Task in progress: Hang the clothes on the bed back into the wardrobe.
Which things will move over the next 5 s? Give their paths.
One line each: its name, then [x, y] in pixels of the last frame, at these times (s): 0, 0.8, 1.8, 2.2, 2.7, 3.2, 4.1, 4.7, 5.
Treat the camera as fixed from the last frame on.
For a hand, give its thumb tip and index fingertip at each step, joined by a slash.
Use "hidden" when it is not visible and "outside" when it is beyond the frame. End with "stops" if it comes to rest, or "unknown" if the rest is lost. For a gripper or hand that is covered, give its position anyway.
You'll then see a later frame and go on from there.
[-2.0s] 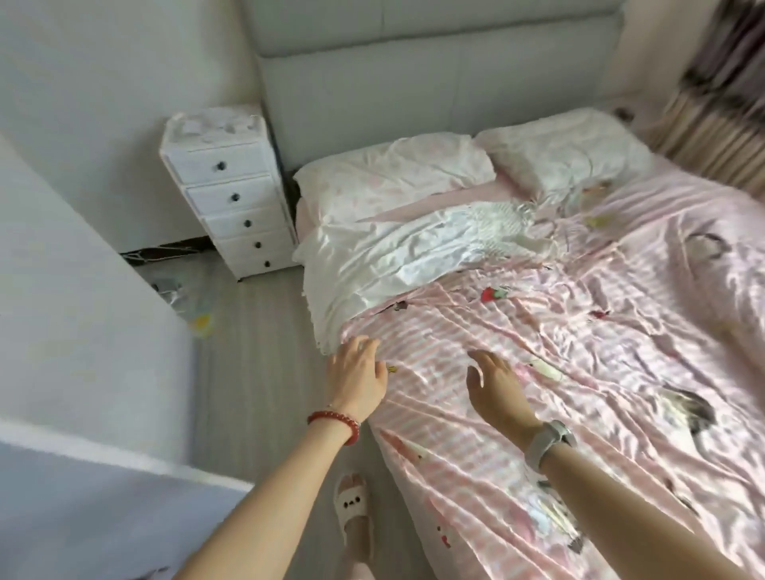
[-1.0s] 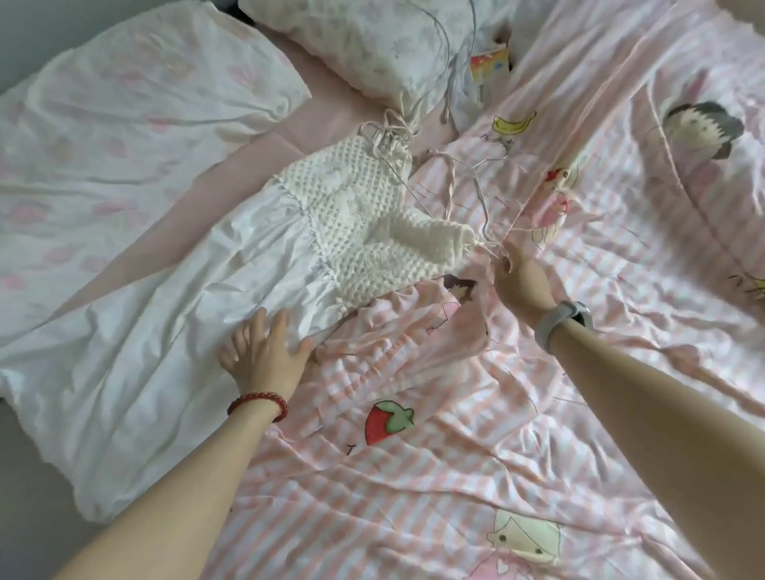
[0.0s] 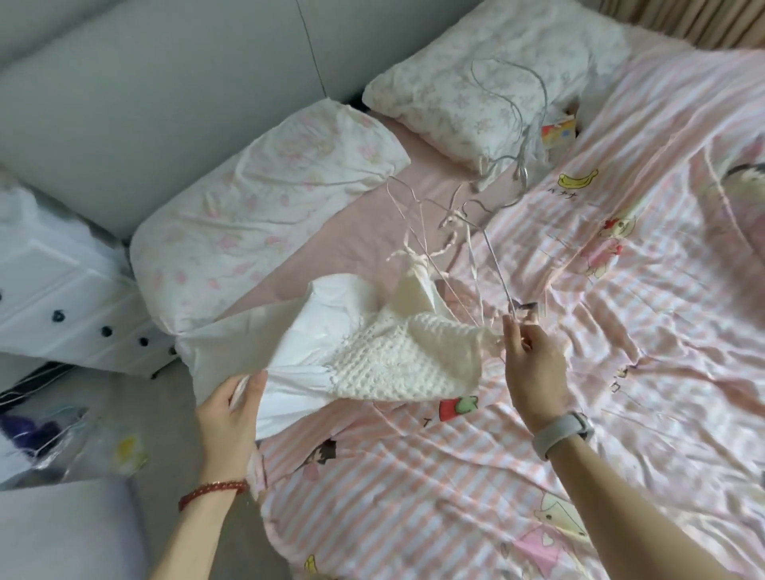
white crochet-top dress on hanger: [347, 356] outside outside hidden hidden hidden hidden hidden hidden
left hand: [262, 372]/[266, 385] outside unknown
right hand: [509, 314]/[506, 343] outside unknown

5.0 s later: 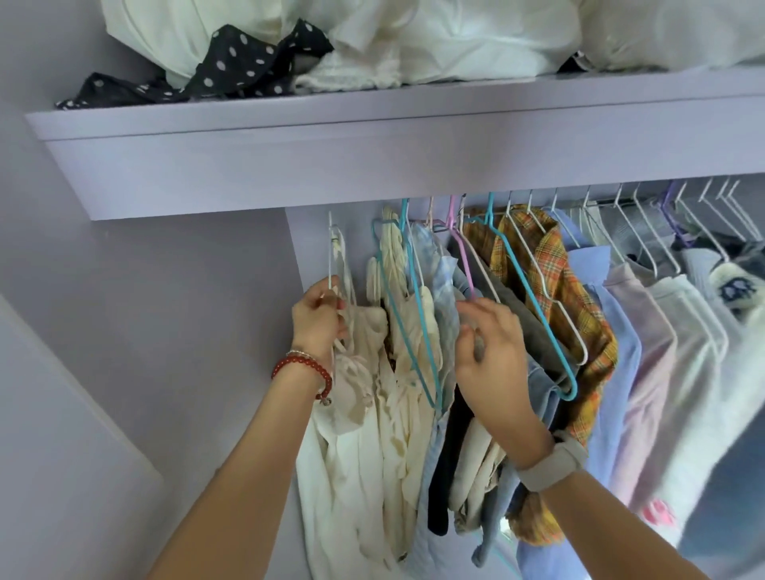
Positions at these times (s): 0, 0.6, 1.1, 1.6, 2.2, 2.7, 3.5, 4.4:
white crochet-top dress on hanger: [341, 442] [320, 429] [322, 447] [322, 468] [313, 474] [319, 449] stops
empty teal hanger: [418, 311] [361, 313] [344, 314] [328, 308] [303, 313] [315, 317] stops
light blue checked garment: [442, 323] [385, 312] [372, 325] [375, 325] [353, 333] stops
black garment on pink hanger: [449, 448] [449, 448] [449, 448] [449, 448] [449, 448] [426, 368] [427, 360] [427, 361]
beige trousers on hanger: [478, 460] [478, 460] [478, 460] [478, 460] [478, 460] [494, 422] [458, 405] [442, 315]
blue jeans on teal hanger: [538, 395] [538, 395] [538, 395] [538, 395] [538, 395] [538, 395] [512, 445] [471, 435]
olive-brown trousers on hanger: [535, 335] [535, 335] [535, 335] [535, 335] [535, 335] [518, 333] [526, 416] [548, 346]
pale pink shirt: [649, 371] [649, 371] [649, 371] [649, 371] [649, 371] [649, 371] [649, 371] [634, 442]
left hand: [326, 297]/[341, 278] [282, 313]/[291, 285] [331, 301]/[323, 286] [320, 310]/[305, 285] [296, 300]/[282, 276] [499, 331]/[473, 299] [423, 327]/[411, 305] [422, 311]/[403, 290]
right hand: [466, 322]/[455, 304] [363, 342]/[370, 319] [345, 336]/[363, 307] [363, 343]/[368, 301] [396, 340]/[387, 316] [553, 329]/[551, 311] [483, 333]/[471, 306] [589, 315]/[604, 280]

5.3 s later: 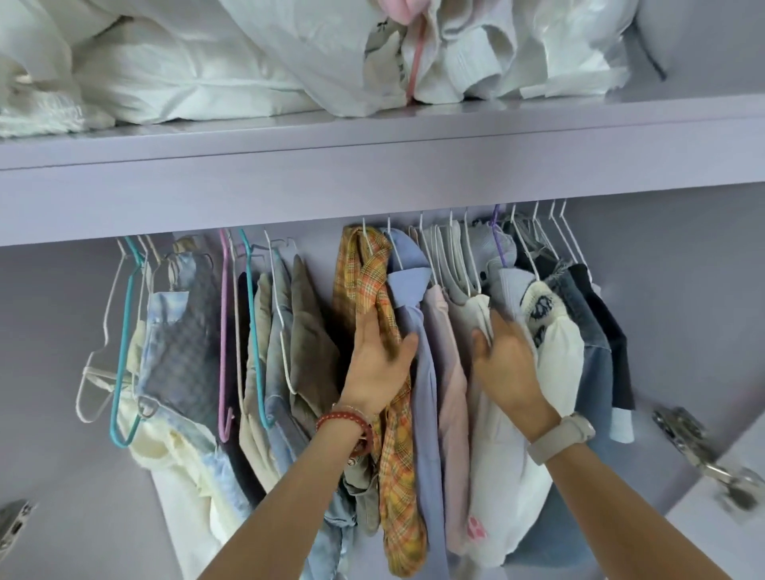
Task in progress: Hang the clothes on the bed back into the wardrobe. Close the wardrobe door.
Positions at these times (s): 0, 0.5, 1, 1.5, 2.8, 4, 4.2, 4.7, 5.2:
orange plaid shirt: [382, 383] [358, 384] [359, 375] [357, 372] [374, 407] hidden hidden hidden hidden
periwinkle blue shirt: [421, 395] [384, 402] [387, 400] [384, 397] [407, 443] hidden hidden hidden hidden
pale pink shirt: [449, 401] [404, 415] [401, 407] [393, 382] hidden hidden hidden hidden hidden
white top with pink motif: [488, 419] [437, 439] [434, 436] [426, 440] [453, 476] hidden hidden hidden hidden
grey sweater on purple hanger: [514, 305] [514, 305] [484, 362] [475, 386] [475, 386] [475, 386] hidden hidden hidden
left hand: [412, 333]/[374, 301] [367, 334]/[358, 306] [414, 335]/[370, 291] [409, 329]/[357, 290] [442, 334]/[408, 290] unknown
right hand: [478, 331]/[492, 308] [400, 335]/[401, 307] [483, 335]/[491, 312] [482, 328]/[481, 308] [562, 331]/[583, 293] unknown

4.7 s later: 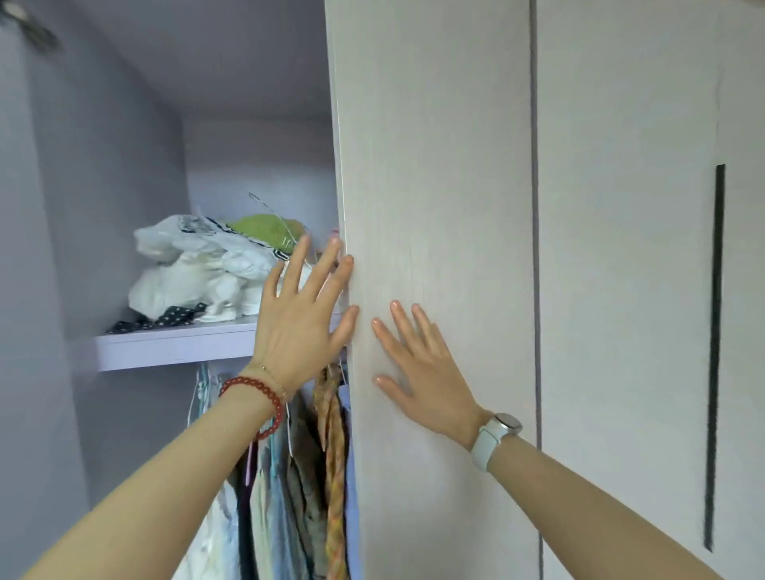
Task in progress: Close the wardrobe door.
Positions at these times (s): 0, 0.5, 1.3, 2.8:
wardrobe door with white edge: [442, 299] [421, 266] [356, 350] [356, 350]
wardrobe door with black handle strip: [30, 311] [30, 311] [30, 311] [180, 382]
left hand: [354, 302]/[345, 260] [325, 301]/[310, 256] outside [301, 375]/[293, 327]
right hand: [373, 374]/[377, 318] [351, 359]/[342, 312] [126, 457]/[105, 436] [297, 473]/[309, 417]

